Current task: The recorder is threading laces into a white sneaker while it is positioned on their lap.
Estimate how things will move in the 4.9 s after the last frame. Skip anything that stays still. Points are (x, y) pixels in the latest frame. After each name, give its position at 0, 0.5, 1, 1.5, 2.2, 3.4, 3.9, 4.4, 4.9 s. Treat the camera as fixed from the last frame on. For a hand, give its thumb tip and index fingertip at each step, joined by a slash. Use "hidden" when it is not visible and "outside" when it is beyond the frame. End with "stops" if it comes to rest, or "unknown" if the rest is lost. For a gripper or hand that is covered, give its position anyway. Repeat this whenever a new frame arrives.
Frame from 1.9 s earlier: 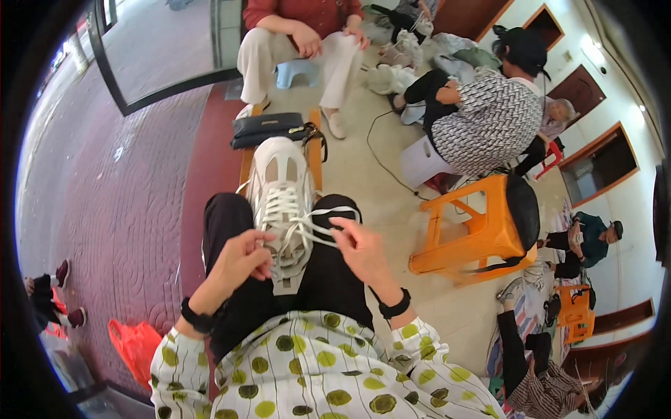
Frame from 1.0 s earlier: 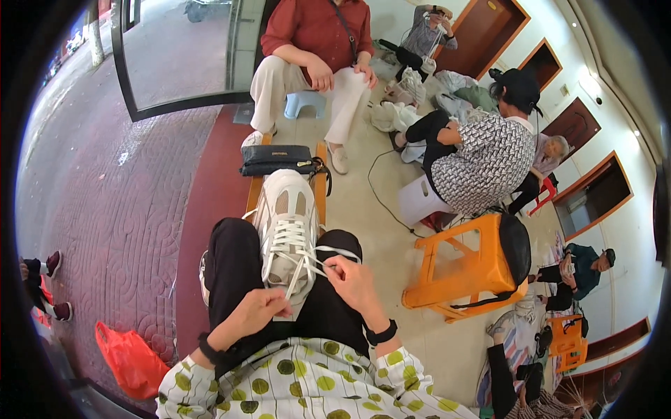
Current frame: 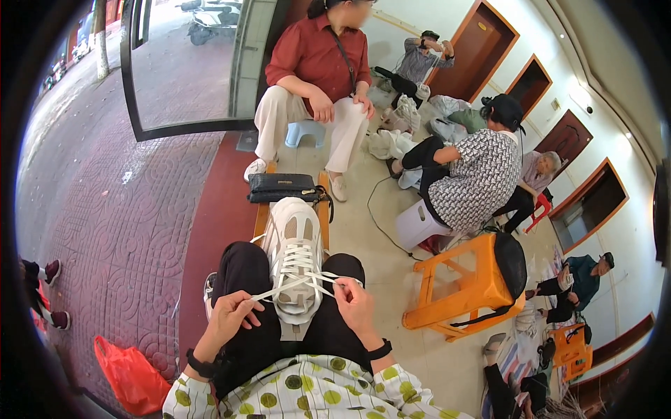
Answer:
left hand: (252, 301)/(258, 309) (249, 300)/(256, 308) (207, 286)/(210, 290) (213, 291)/(217, 296) (248, 290)/(251, 279) (261, 276)/(263, 277) (257, 270)/(263, 282) (260, 282)/(264, 280) unknown

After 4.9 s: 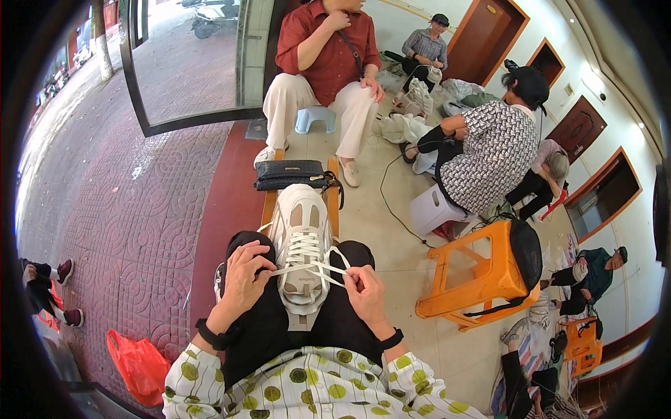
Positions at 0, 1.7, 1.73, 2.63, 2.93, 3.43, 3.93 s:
right hand: (347, 275)/(350, 274) (341, 276)/(342, 269) (341, 277)/(342, 271) (333, 249)/(337, 251) (332, 252)/(339, 258) (328, 261)/(335, 266) (325, 261)/(333, 266)

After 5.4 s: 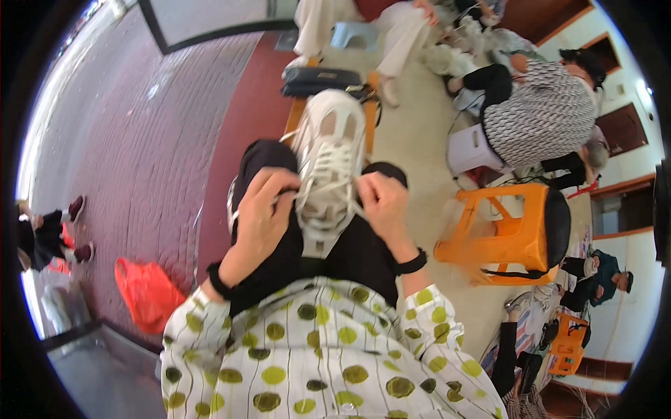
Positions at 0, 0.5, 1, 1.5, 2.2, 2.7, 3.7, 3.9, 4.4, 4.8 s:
white shoelace: (330, 182) (325, 191) (328, 187) (330, 192) (323, 185) (320, 195) (329, 184) (329, 183) (326, 185) (330, 180)
left hand: (287, 193)/(295, 179) (297, 198)/(297, 187) (294, 182)/(293, 178) (315, 198)/(307, 193) (291, 184)/(292, 201) (207, 211)/(218, 210) (186, 232)/(192, 228) (236, 226)/(246, 225) (287, 186)/(290, 188) (290, 179)/(294, 184)
right hand: (360, 180)/(368, 190) (354, 206)/(359, 198) (358, 212)/(357, 204) (350, 215)/(350, 210) (359, 204)/(357, 203) (445, 222)/(440, 216) (434, 219)/(429, 215) (388, 223)/(382, 214) (359, 199)/(358, 197) (363, 189)/(364, 186)

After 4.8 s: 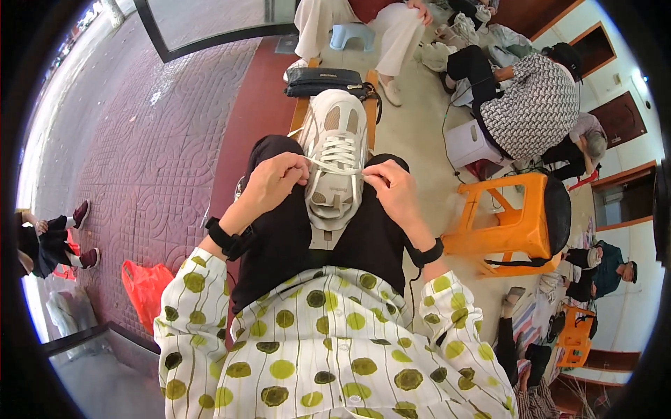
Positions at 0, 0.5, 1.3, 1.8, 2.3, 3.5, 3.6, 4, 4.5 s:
white shoelace: (337, 170) (334, 171) (337, 171) (340, 165) (339, 172) (338, 151) (338, 152) (335, 151) (318, 140)
left hand: (298, 169)/(302, 175) (299, 168)/(302, 174) (305, 174)/(305, 172) (311, 170)/(307, 171) (312, 168)/(311, 170) (313, 166)/(311, 156) (312, 170)/(310, 162) (307, 171)/(313, 163) (297, 165)/(305, 156)
right hand: (369, 178)/(370, 176) (366, 182)/(365, 179) (364, 180)/(369, 181) (364, 178)/(367, 180) (361, 183)/(363, 182) (362, 169)/(365, 162) (361, 173)/(363, 166) (355, 185)/(352, 174) (326, 177)/(329, 169)

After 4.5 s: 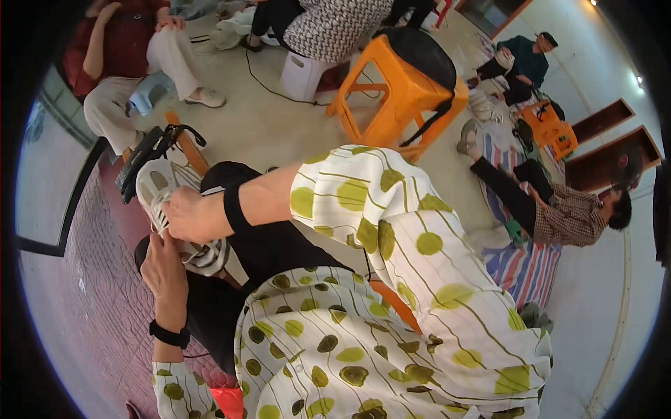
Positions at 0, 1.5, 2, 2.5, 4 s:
white shoelace: (164, 215) (195, 214) (197, 212) (193, 219) (182, 225)
left hand: (168, 246)/(166, 235) (186, 230)/(183, 217) (185, 231)/(183, 224) (170, 240)/(168, 237) (182, 248)/(179, 243)
right hand: (194, 232)/(191, 224) (217, 247)/(220, 255) (222, 253)/(223, 256) (294, 150)/(287, 166) (201, 226)/(193, 221)

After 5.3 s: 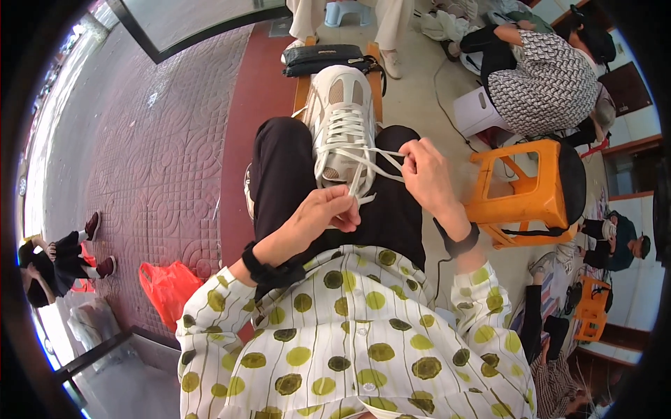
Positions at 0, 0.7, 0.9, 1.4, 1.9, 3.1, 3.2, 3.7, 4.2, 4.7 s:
left hand: (349, 203)/(355, 213) (248, 226)/(252, 219) (244, 208)/(238, 189) (318, 140)/(313, 123) (318, 138)/(316, 123) (283, 148)/(290, 144) (285, 148)/(291, 144) (344, 151)/(343, 143) (309, 154)/(319, 157) (201, 197)/(203, 191)
right hand: (410, 161)/(409, 155) (374, 151)/(378, 143) (376, 155)/(375, 142) (374, 148)/(376, 146) (384, 140)/(385, 135) (378, 169)/(379, 156) (378, 171)/(379, 158) (394, 221)/(387, 215) (441, 204)/(434, 195) (500, 182)/(498, 167)

